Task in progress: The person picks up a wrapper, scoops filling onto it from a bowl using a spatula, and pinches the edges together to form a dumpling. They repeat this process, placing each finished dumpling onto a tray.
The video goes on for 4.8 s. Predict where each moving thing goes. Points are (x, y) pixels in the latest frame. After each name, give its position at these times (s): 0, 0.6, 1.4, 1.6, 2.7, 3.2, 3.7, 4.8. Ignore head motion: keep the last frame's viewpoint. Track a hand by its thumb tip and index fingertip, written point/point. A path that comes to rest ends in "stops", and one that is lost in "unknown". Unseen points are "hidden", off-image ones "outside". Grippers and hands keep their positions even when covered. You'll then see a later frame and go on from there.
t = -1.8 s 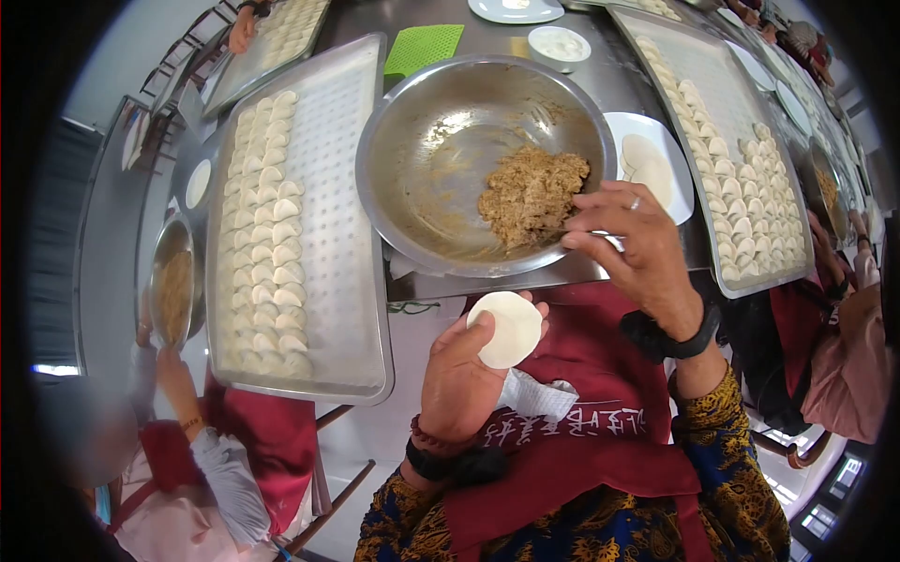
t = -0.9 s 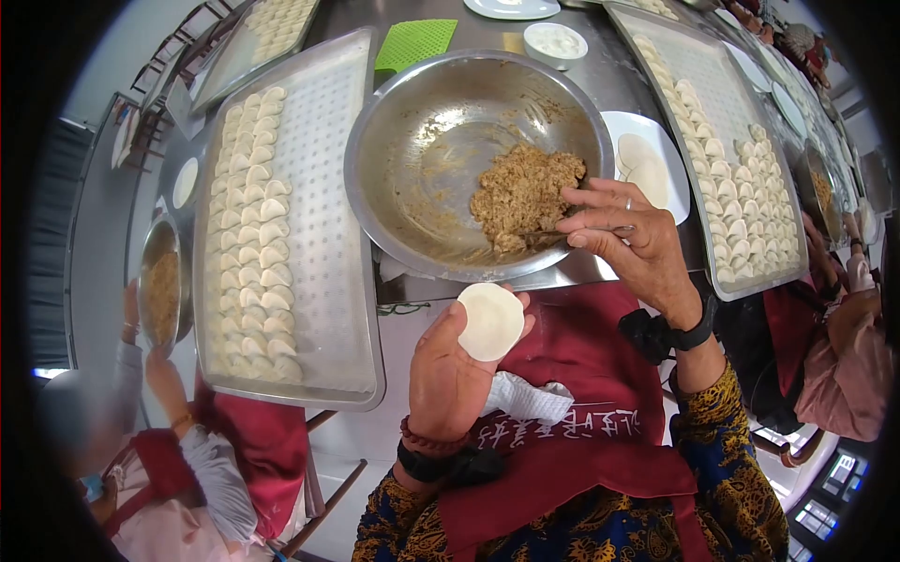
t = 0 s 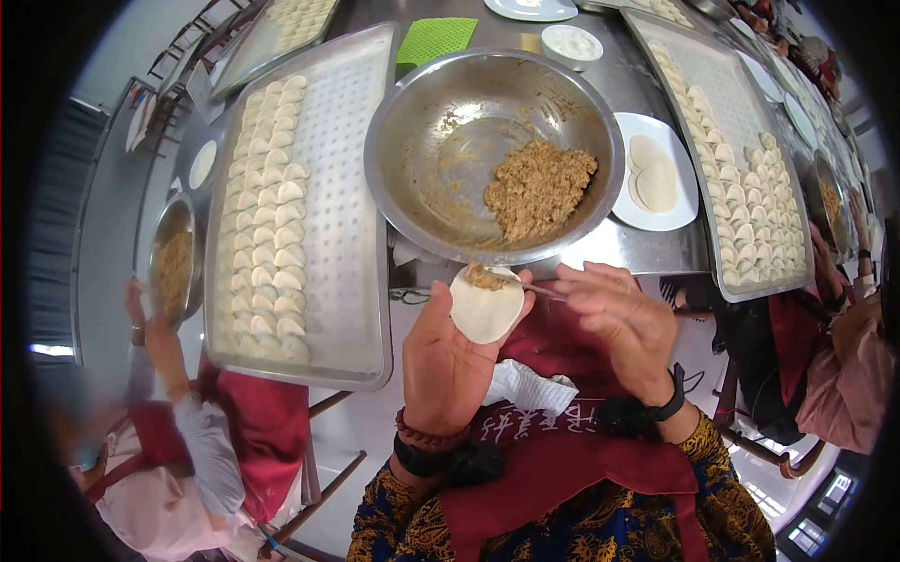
round white dumpling wrapper: (485, 303) (477, 303) (479, 303) (489, 302) (559, 318) (572, 316) (567, 305) (573, 308)
flat metal filling spatula: (537, 289) (540, 329) (538, 335) (583, 262) (581, 233) stops
left hand: (434, 282)/(487, 260) (426, 284)/(481, 267) (425, 282)/(486, 272) (432, 280)/(492, 269) (509, 285)/(565, 280) (585, 331)/(586, 290) (558, 317)/(563, 275) (569, 318)/(573, 273)
right hand: (582, 314)/(571, 300) (571, 382)/(568, 365) (576, 368)/(570, 360) (609, 306)/(608, 297) (578, 353)/(580, 336) (589, 320)/(584, 312) (585, 315)/(589, 279) (600, 310)/(596, 294)

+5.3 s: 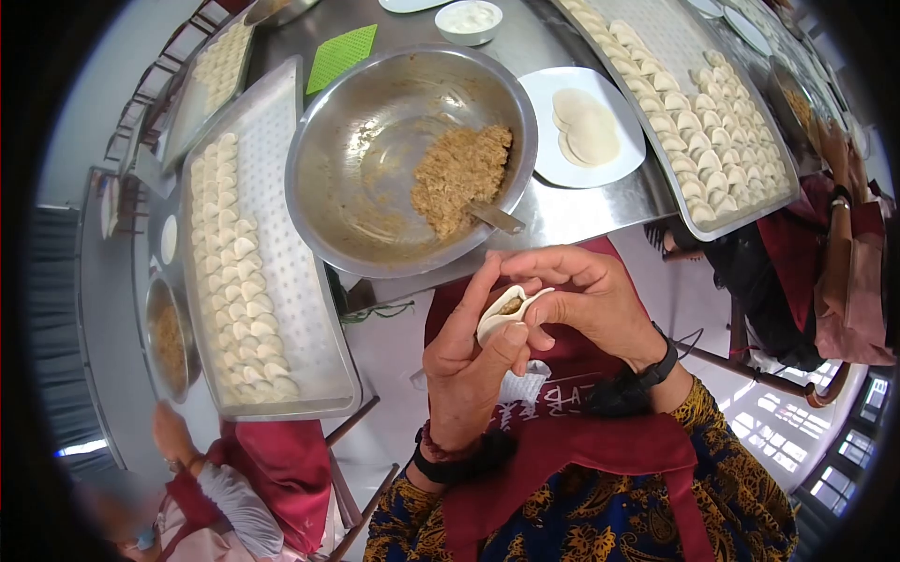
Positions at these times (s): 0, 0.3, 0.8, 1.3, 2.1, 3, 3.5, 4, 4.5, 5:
round white dumpling wrapper: (506, 311) (505, 319) (518, 317) (512, 336) (504, 337) (498, 311) (493, 330) (495, 342) (493, 344) (494, 325)
left hand: (512, 322)/(498, 264) (518, 328)/(505, 267) (512, 327)/(516, 279) (480, 312)/(522, 285) (446, 301)/(519, 294) (473, 304)/(522, 282) (454, 293)/(519, 279) (478, 303)/(523, 289) (454, 291)/(518, 279) (453, 292)/(518, 279)
right hand: (533, 301)/(520, 279) (532, 307)/(520, 292) (534, 316)/(527, 301) (533, 323)/(529, 319) (521, 330)/(508, 312) (519, 310)/(516, 301) (512, 323)/(510, 313) (507, 330)/(513, 326) (509, 330)/(503, 320) (506, 319)/(500, 306)

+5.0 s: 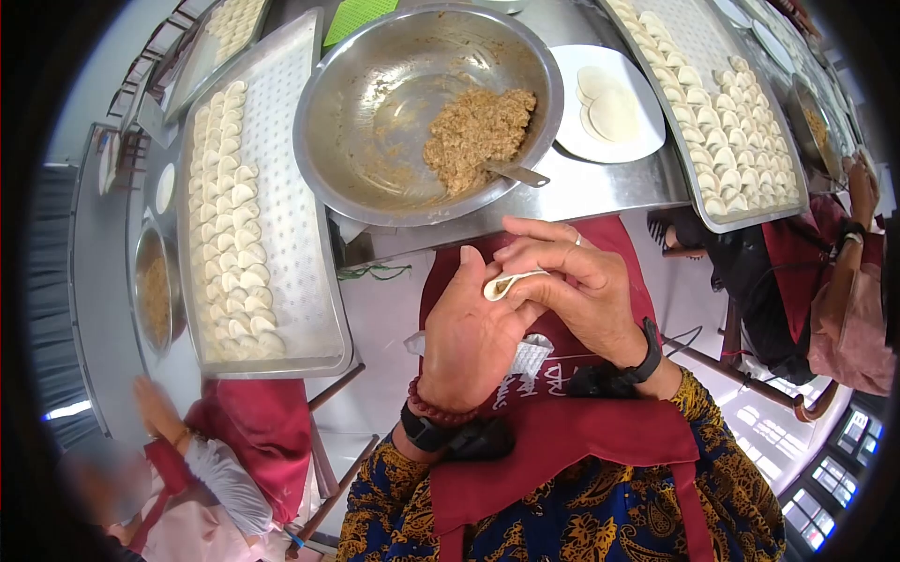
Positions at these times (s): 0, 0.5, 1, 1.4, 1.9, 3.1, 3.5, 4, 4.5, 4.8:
round white dumpling wrapper: (505, 285) (508, 280) (527, 278) (523, 271) (532, 272) (522, 285) stops
left hand: (465, 246)/(534, 240) (476, 244)/(535, 235) (501, 252)/(538, 248) (476, 240)/(541, 237) (496, 250)/(541, 244) (455, 242)/(535, 242) (457, 238)/(535, 237) (452, 237)/(535, 239) (457, 240)/(536, 242) (453, 244)/(532, 237)
right hand: (518, 281)/(513, 265) (521, 282)/(520, 279) (518, 283)/(523, 258) (531, 266)/(526, 258) (522, 276)/(520, 266) (521, 289)/(516, 283) (523, 286)/(518, 280) (527, 281)/(518, 271) (529, 284)/(519, 267) (532, 281)/(525, 274)

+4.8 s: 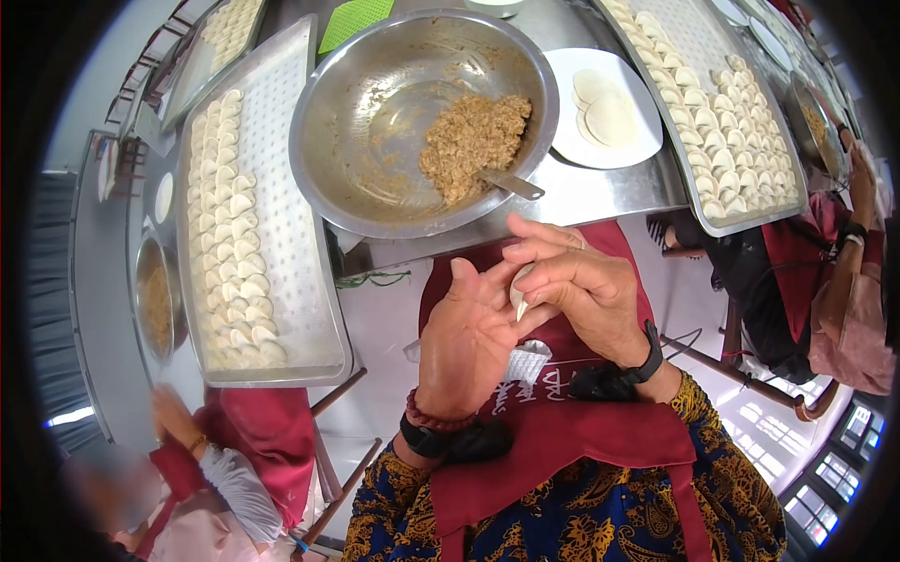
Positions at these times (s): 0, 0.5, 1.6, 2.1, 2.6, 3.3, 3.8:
left hand: (449, 257)/(527, 247) (456, 254)/(538, 245) (457, 252)/(530, 238) (456, 253)/(525, 239) (466, 253)/(531, 248) (564, 321)/(544, 273) (497, 250)/(566, 267)
right hand: (528, 292)/(521, 285) (526, 298)/(521, 286) (531, 283)/(531, 263) (537, 278)/(534, 254) (529, 301)/(523, 287) (544, 349)/(541, 335) (595, 317)/(574, 319)

